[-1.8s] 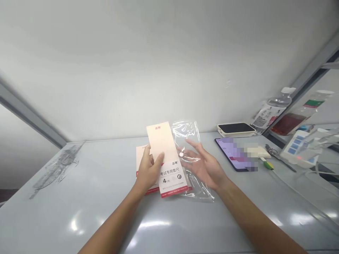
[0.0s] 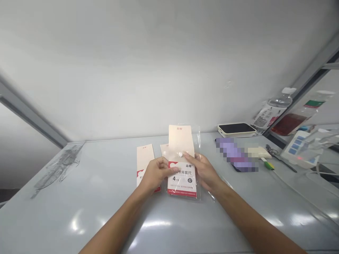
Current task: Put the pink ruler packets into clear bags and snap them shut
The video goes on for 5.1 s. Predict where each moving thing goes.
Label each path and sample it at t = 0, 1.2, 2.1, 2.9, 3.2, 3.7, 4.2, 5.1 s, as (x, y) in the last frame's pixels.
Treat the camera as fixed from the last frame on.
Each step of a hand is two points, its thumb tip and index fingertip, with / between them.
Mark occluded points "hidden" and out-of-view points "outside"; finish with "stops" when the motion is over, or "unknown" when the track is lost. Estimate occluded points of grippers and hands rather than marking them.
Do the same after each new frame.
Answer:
pink ruler packet: (181, 161) (179, 166) (179, 167) (170, 169) (187, 186) stops
pink ruler packet: (146, 164) (146, 164) (146, 164) (146, 164) (146, 170) (145, 160) (164, 162) (164, 158)
clear snap bag: (185, 162) (179, 166) (180, 167) (170, 169) (187, 187) stops
clear snap bag: hidden (214, 178) (214, 178) (214, 178) (214, 178) (206, 172) (209, 158) (206, 154)
left hand: (179, 169)/(173, 168) (165, 153)/(166, 164) (174, 161)/(174, 170) (167, 159)/(160, 173) (153, 158)/(138, 160) (147, 151)/(140, 149) (163, 157)/(162, 164) (163, 157)/(158, 168)
right hand: (186, 153)/(179, 152) (182, 159)/(177, 164) (179, 165)/(175, 168) (180, 164)/(181, 159) (194, 154)/(199, 150) (198, 153)/(209, 160) (201, 147)/(214, 156) (203, 151)/(207, 155)

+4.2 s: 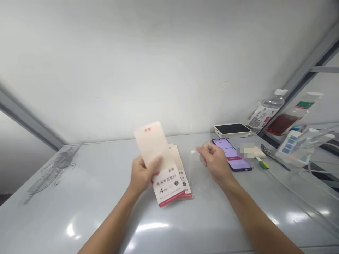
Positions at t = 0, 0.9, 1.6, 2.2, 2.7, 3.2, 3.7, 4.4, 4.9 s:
pink ruler packet: (159, 164) (160, 160) (155, 158) (150, 154) (166, 165) (166, 171) (168, 173) (174, 169) (174, 172)
clear snap bag: (203, 159) (197, 156) (194, 165) (195, 163) (188, 159) (189, 169) (189, 172) (189, 171) (179, 173)
left hand: (160, 158)/(159, 166) (160, 158)/(155, 170) (154, 154)/(148, 150) (150, 152)/(144, 150) (162, 157)/(164, 160) (163, 159)/(166, 154) (165, 162)/(172, 163) (169, 162)/(173, 164) (170, 163)/(161, 169)
right hand: (197, 148)/(210, 156) (199, 152)/(202, 156) (197, 151)/(183, 141) (198, 151)/(183, 140) (192, 153)/(179, 143) (189, 152)/(178, 144) (188, 153)/(177, 145) (186, 152)/(177, 152) (181, 155)/(172, 155)

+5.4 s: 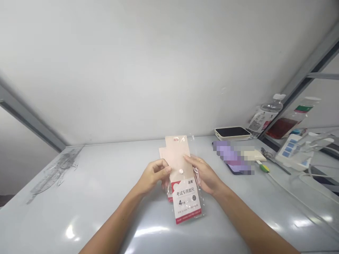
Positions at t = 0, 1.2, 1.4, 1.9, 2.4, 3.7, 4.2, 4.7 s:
pink ruler packet: (182, 178) (184, 174) (182, 174) (175, 170) (176, 173) stops
clear snap bag: (184, 178) (184, 174) (182, 173) (176, 170) (176, 173) stops
left hand: (171, 168)/(167, 174) (179, 173)/(181, 179) (178, 172)/(178, 179) (172, 164)/(173, 171) (161, 161)/(152, 174) (153, 164)/(155, 176) (154, 163)/(155, 175) (155, 162)/(156, 174)
right hand: (186, 156)/(177, 156) (183, 161)/(175, 162) (181, 162)/(174, 165) (178, 163)/(175, 161) (186, 160)/(188, 166) (186, 160)/(197, 170) (183, 162)/(194, 170) (183, 163)/(191, 172)

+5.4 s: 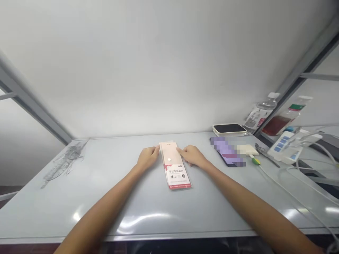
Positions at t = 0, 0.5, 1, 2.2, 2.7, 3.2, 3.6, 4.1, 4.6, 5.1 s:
pink ruler packet: (174, 164) (174, 164) (174, 167) (169, 158) (172, 162) (179, 170) (178, 171) (178, 174) (178, 168) (181, 167)
clear snap bag: (175, 164) (175, 164) (174, 167) (170, 158) (173, 162) (180, 170) (179, 171) (179, 176) (179, 169) (182, 168)
left hand: (159, 145)/(158, 157) (159, 146)/(159, 156) (166, 151)/(159, 160) (163, 150)/(159, 156) (171, 154)/(166, 160) (172, 161)/(170, 166) (172, 162)/(170, 168) (171, 162)/(169, 170) (163, 155)/(164, 162) (169, 158)/(170, 160)
right hand: (177, 149)/(185, 159) (179, 148)/(183, 157) (171, 155)/(183, 158) (170, 151)/(170, 151) (173, 149)/(172, 153) (176, 165)/(174, 166) (175, 164)/(176, 166) (175, 165)/(174, 166) (179, 160)/(175, 158) (180, 156)/(178, 154)

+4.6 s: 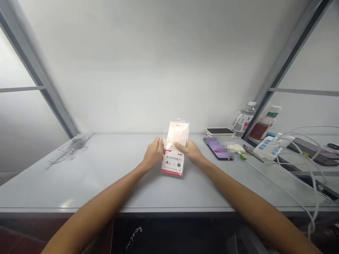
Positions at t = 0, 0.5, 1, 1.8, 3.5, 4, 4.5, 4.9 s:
pink ruler packet: hidden hidden hidden (170, 156) (175, 157) (172, 159) (173, 158) (177, 152)
pink ruler packet: (175, 148) (178, 149) (170, 146) (143, 152) (145, 161) stops
clear snap bag: hidden hidden hidden (171, 157) (175, 157) (173, 159) (173, 158) (177, 152)
clear snap bag: (175, 147) (178, 149) (177, 147) (195, 158) hidden hidden hidden hidden
left hand: (163, 140)/(163, 148) (167, 144)/(168, 147) (164, 138)/(164, 146) (167, 153)/(159, 157) (168, 157)/(166, 163) (168, 156)/(167, 162) (170, 156)/(167, 158) (166, 147)/(164, 153)
right hand: (175, 143)/(172, 145) (177, 141)/(175, 142) (178, 140)/(177, 144) (185, 148)/(189, 146) (173, 157)/(172, 160) (173, 159)/(175, 162) unknown

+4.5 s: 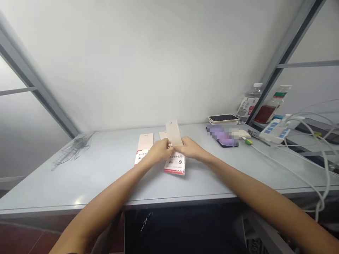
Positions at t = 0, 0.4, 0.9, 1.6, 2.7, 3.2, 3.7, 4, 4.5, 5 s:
pink ruler packet: (175, 149) (179, 143) (178, 141) (180, 139) (181, 139) (181, 137) (180, 135) stops
clear snap bag: (175, 149) (179, 143) (178, 141) (180, 139) (180, 138) (180, 137) (180, 135) stops
left hand: (171, 148)/(169, 150) (167, 139)/(165, 145) (166, 137)/(163, 142) (167, 140)/(164, 137) (165, 138)/(164, 135) (166, 136)/(164, 134) stops

